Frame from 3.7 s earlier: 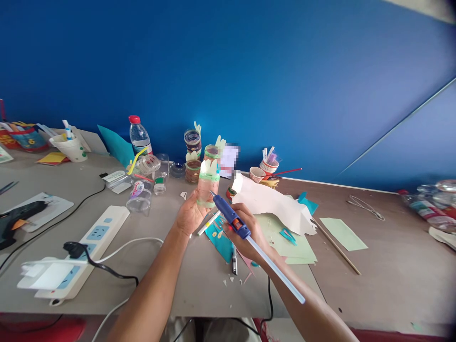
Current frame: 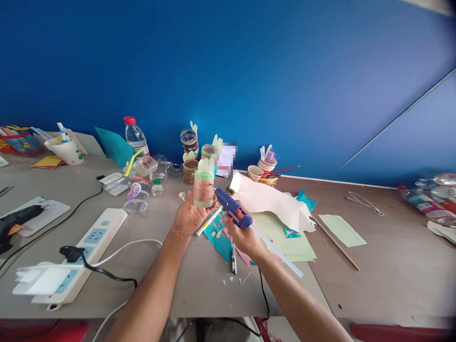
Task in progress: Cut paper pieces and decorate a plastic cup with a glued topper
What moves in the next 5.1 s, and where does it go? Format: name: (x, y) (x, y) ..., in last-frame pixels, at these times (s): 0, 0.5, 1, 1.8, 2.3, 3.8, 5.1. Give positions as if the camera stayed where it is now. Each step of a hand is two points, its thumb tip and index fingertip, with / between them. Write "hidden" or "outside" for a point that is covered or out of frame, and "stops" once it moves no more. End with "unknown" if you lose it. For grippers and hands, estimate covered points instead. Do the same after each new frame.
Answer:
clear plastic cup with green trim and paper topper: (204, 185) (203, 185) (201, 183) (194, 182) (196, 182) (198, 185) (208, 194)
blue hot glue gun: (234, 209) (231, 212) (249, 225) (267, 238) (265, 242) stops
left hand: (192, 188)/(204, 183) (193, 188)/(202, 179) (189, 186)/(203, 184) (186, 187)/(196, 182) (188, 189)/(198, 182) (191, 189)/(201, 182) (205, 194)/(212, 190)

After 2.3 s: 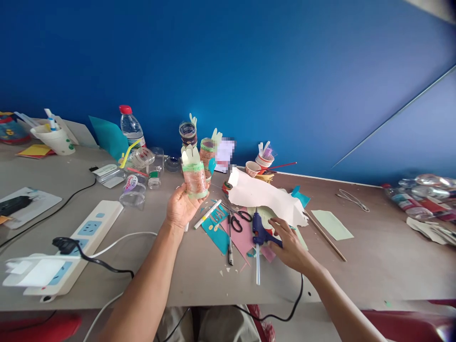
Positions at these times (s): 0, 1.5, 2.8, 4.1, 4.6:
clear plastic cup with green trim and paper topper: (195, 176) (197, 178) (207, 187) (207, 183) (207, 182)
small round paper cutout: (217, 228) (215, 224) hidden (220, 187) (214, 189)
left hand: (187, 182)/(197, 176) (190, 182)/(200, 176) (204, 187)/(211, 184) (204, 188)/(207, 177) (204, 188)/(206, 174)
right hand: (273, 240)/(265, 223) (220, 222)/(218, 226) (218, 186)/(216, 194) (223, 186)/(221, 190) (217, 186)/(218, 191)

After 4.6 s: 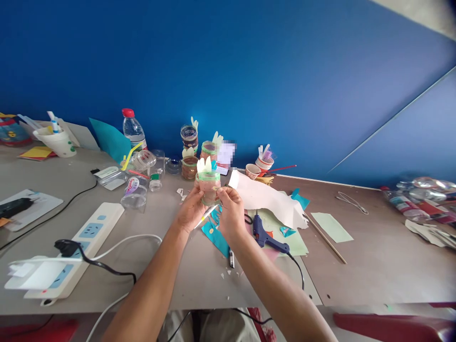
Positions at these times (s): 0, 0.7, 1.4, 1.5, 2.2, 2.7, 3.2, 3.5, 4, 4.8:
small round paper cutout: (216, 191) (215, 189) (215, 189) (215, 189) (216, 189) (219, 189) (216, 188) (212, 186) (204, 184) (201, 183)
small round yellowish paper cutout: (212, 231) (212, 231) (212, 231) (212, 231) (212, 231) (212, 231) (212, 231) (212, 231) (212, 231) (222, 207)
left hand: (206, 190)/(207, 176) (206, 190)/(207, 178) (206, 190)/(208, 182) (206, 191)/(209, 182) (208, 191)/(213, 181) (210, 193)/(214, 183) (208, 191)/(213, 182) (205, 189)/(209, 181) (197, 186)/(208, 180) (195, 186)/(206, 181)
right hand: (219, 188)/(219, 193) (220, 188)/(220, 191) (218, 195)/(218, 193) (218, 195)/(218, 193) (221, 190)/(220, 192) (222, 188)/(223, 193) (228, 196)/(216, 190) (232, 193)/(220, 186) (236, 207)/(229, 207) (216, 229)/(212, 232)

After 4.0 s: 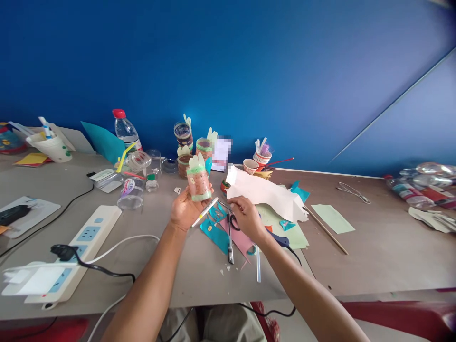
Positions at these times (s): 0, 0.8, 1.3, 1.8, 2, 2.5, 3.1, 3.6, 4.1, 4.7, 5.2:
small round paper cutout: (199, 182) (196, 181) (198, 183) (200, 184) (201, 184) (201, 184) (204, 185) (202, 185) (198, 183) (194, 187) (186, 179)
small round yellowish paper cutout: (210, 228) (218, 204) (224, 187) (213, 183) (212, 183) (212, 183) (213, 185) (212, 184) (208, 181) (205, 179) (198, 174)
right hand: (233, 204)/(225, 205) (214, 227)/(211, 230) (225, 189)/(225, 194) (216, 183)/(216, 189) (215, 184)/(216, 190) (215, 183)/(216, 189) (215, 184)/(220, 190) (221, 189)/(218, 184) (230, 188)/(223, 182) (238, 224)/(228, 226) (245, 218)/(237, 217)

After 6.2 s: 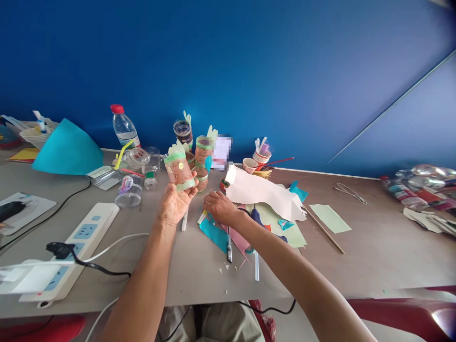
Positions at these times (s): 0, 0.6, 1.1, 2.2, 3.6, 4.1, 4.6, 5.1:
clear plastic cup with green trim and paper topper: (179, 170) (178, 168) (179, 169) (180, 169) (202, 178) (192, 174) (183, 173) (203, 180)
blue hot glue gun: (259, 222) (259, 222) (259, 222) (259, 227) (301, 208) (260, 220) (268, 229) (272, 227)
small round paper cutout: hidden hidden hidden hidden (197, 182) (186, 180) hidden hidden
small round yellowish paper cutout: (181, 165) (179, 165) (181, 165) (181, 165) (209, 180) (198, 176) (186, 173) (210, 188)
left hand: (174, 180)/(183, 168) (171, 179)/(183, 168) (174, 181)/(185, 170) (173, 183)/(188, 172) (201, 192)/(206, 178) (194, 185)/(198, 174) (182, 184)/(189, 174) (204, 195)/(208, 181)

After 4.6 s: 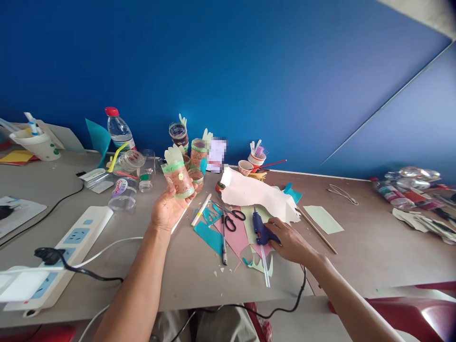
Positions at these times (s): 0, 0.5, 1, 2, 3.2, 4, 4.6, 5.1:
clear plastic cup with green trim and paper topper: (178, 176) (198, 182) (188, 183) (210, 190) (216, 196) (221, 193) stops
white marker with yellow band and green tip: (202, 210) (202, 210) (195, 216) (234, 186) (237, 197) (231, 196) (217, 199) (224, 204)
small round yellowish paper cutout: (181, 176) (204, 190) (198, 185) hidden hidden hidden hidden hidden
left hand: (177, 187)/(184, 177) (199, 198)/(203, 184) (195, 194)/(197, 182) (207, 203)/(214, 191) (212, 211)/(215, 198) (202, 194)/(207, 187) (213, 197)/(215, 199) (218, 208)/(224, 207)
right hand: (273, 239)/(264, 228) (221, 211)/(214, 209) (206, 208)/(201, 209) (214, 193)/(217, 186) (224, 203)/(219, 200) (227, 204)/(220, 192) (214, 209)/(210, 216) (217, 211)/(211, 221)

